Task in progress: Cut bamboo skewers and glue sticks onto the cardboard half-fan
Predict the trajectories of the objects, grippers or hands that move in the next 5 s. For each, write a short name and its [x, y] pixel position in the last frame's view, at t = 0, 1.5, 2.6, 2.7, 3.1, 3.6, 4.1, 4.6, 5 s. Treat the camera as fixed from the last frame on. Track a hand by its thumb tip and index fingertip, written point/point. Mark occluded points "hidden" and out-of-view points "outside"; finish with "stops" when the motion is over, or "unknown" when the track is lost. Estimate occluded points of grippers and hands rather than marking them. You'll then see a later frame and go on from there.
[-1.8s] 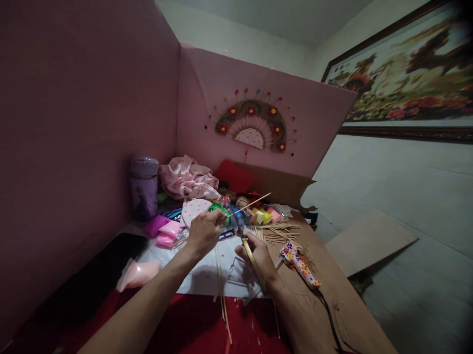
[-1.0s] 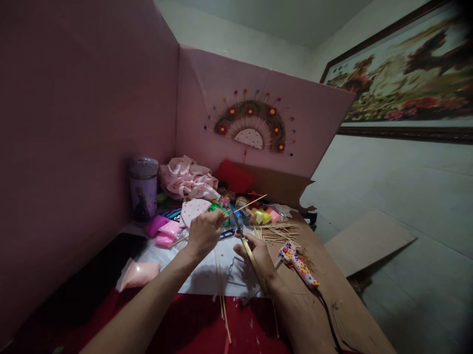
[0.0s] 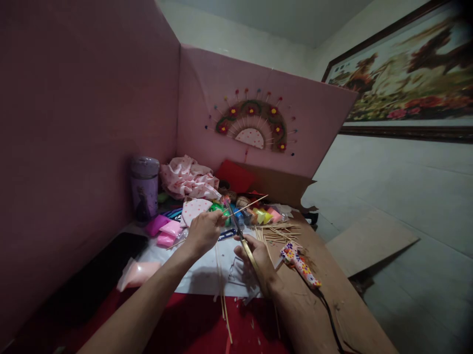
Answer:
gold-handled scissors: [243, 240] [242, 239] [235, 248] [235, 248] [243, 258] stops
bamboo skewer: [228, 216] [224, 214] [223, 211] [224, 211] [236, 229] [238, 233] [235, 239] [207, 232] [209, 231]
left hand: [224, 217]/[223, 227] [219, 215]/[219, 222] [224, 211]/[223, 221] [225, 213]/[224, 223] [236, 227]/[230, 235] [238, 233]/[232, 235] [235, 236]/[227, 239] [238, 234]/[225, 242] [236, 229]/[227, 238]
right hand: [234, 246]/[234, 241] [231, 249]/[235, 243] [242, 256]/[239, 242] [241, 256]/[239, 244] [251, 233]/[250, 225] [248, 235]/[246, 236] [244, 241]/[243, 248] [247, 237]/[244, 242] [274, 231]/[267, 228]

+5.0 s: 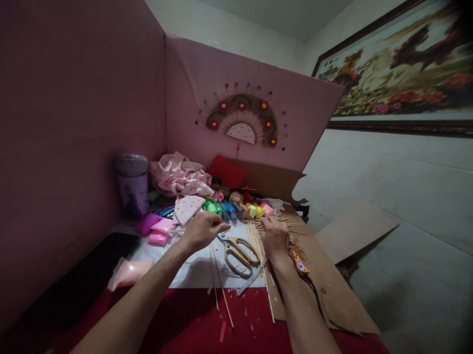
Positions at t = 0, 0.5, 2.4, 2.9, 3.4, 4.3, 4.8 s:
gold-handled scissors: [236, 251] [236, 251] [275, 217] [269, 217] [264, 218] [265, 218] [258, 222]
bamboo skewer: [201, 227] [202, 211] [237, 224] [209, 249] hidden hidden hidden
bamboo skewer: [214, 273] [214, 273] [214, 273] [214, 273] [219, 249] [228, 207] [231, 196]
left hand: [228, 224]/[220, 233] [215, 202]/[217, 204] [241, 223]/[242, 224] [222, 222]/[215, 226] unknown
right hand: [266, 224]/[259, 221] [255, 224]/[255, 225] [270, 219]/[272, 223] [260, 221]/[260, 216] [257, 224]/[255, 216] [259, 223]/[257, 216] [250, 224]/[250, 225]

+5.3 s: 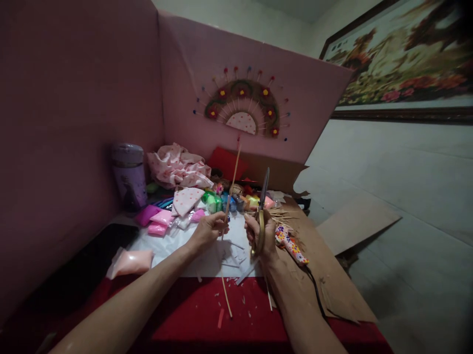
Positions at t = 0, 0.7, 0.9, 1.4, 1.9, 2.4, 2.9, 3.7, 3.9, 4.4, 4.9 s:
gold-handled scissors: [261, 213] [250, 217] [248, 217] [238, 221] [232, 226] [231, 227] [231, 228] [224, 227] [223, 229] [220, 232] [228, 227]
bamboo skewer: [231, 191] [229, 190] [224, 191] [224, 197] [215, 201] [218, 201] [217, 201] [218, 201] [218, 202] [218, 204] [214, 202]
left hand: [230, 225]/[227, 226] [232, 226]/[228, 228] [235, 224]/[229, 226] [236, 225]/[231, 226] [223, 205]/[223, 213] [227, 209]/[224, 216] [226, 209]/[224, 214] [226, 212]/[223, 214] [226, 211]/[223, 216] [226, 211]/[222, 216] [219, 205]/[216, 208]
right hand: [247, 214]/[251, 210] [234, 223]/[242, 212] [232, 224]/[241, 214] [227, 232]/[232, 220] [222, 238]/[226, 226] [220, 239]/[225, 228] [221, 238]/[225, 227] [220, 240]/[221, 229] [220, 241]/[220, 231] [222, 245]/[221, 238] [220, 239]/[224, 226]

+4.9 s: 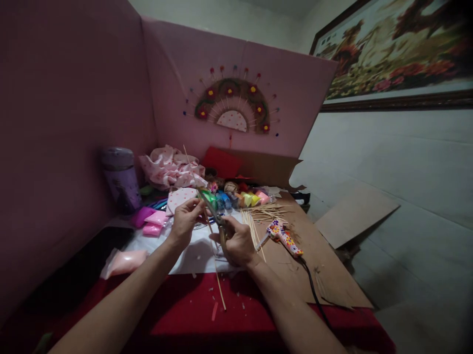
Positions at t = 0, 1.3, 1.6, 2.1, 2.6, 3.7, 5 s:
gold-handled scissors: [220, 223] [230, 216] [226, 218] [225, 221] stops
left hand: [209, 202]/[207, 206] [208, 200]/[207, 207] [206, 202]/[203, 211] [208, 203]/[204, 216] [208, 203]/[202, 217] [205, 203]/[192, 219] [205, 206]/[203, 214]
right hand: [212, 236]/[215, 223] [219, 224]/[220, 215] [218, 229]/[217, 215] [218, 231]/[217, 217] [217, 231]/[217, 216] stops

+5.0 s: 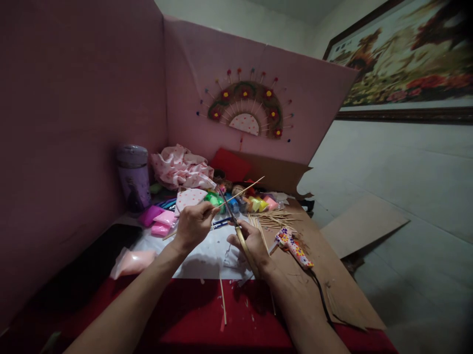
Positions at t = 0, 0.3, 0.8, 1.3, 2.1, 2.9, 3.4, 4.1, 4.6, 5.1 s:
gold-handled scissors: [236, 227] [235, 227] [235, 228] [235, 228] [233, 229] [230, 227] [228, 234] [238, 242] stops
bamboo skewer: [220, 206] [218, 207] [218, 207] [217, 207] [218, 207] [196, 192] [216, 204] [229, 222] [231, 223] [231, 226]
left hand: [218, 209]/[214, 217] [215, 209]/[214, 216] [214, 210]/[212, 220] [215, 209]/[215, 215] [217, 210]/[213, 220] [196, 195]/[198, 202] [216, 206]/[214, 215] [229, 222]/[224, 228] [231, 223]/[222, 228] [232, 226]/[222, 231]
right hand: [225, 237]/[227, 227] [224, 239]/[226, 228] [224, 238]/[227, 225] [222, 238]/[227, 228] [222, 240]/[227, 230] [228, 238]/[230, 231] [232, 239]/[229, 225] [242, 223]/[237, 216] [239, 225]/[236, 219] [242, 228]/[239, 233]

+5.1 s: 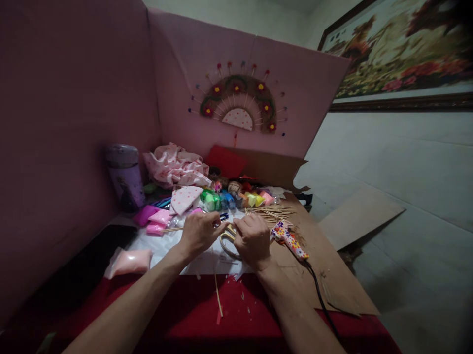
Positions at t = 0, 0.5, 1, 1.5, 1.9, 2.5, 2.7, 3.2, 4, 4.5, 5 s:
bamboo skewer: [226, 222] [223, 227] [224, 228] [201, 221] [197, 209] [189, 223] [185, 231] [226, 240] [230, 220] hidden hidden
bamboo skewer: [215, 272] [215, 272] [215, 272] [215, 272] [215, 272] [224, 265] [248, 248] [267, 214] [257, 195] [237, 202] [205, 194]
left hand: [227, 222]/[217, 227] [223, 225]/[215, 230] [228, 228]/[215, 234] [218, 221]/[216, 226] [206, 202]/[208, 208] [201, 209]/[202, 214] [200, 206]/[200, 212] [228, 211]/[228, 214] [235, 193]/[231, 197] [234, 209]/[231, 214] [214, 200]/[212, 202]
right hand: [236, 224]/[234, 229] [232, 228]/[232, 234] [229, 228]/[230, 235] [252, 216]/[249, 219] [238, 219]/[238, 220] [220, 252]/[224, 256] [231, 236]/[240, 240] [266, 205]/[268, 212] [244, 211]/[249, 207] [224, 226]/[220, 226] [233, 221]/[231, 225]

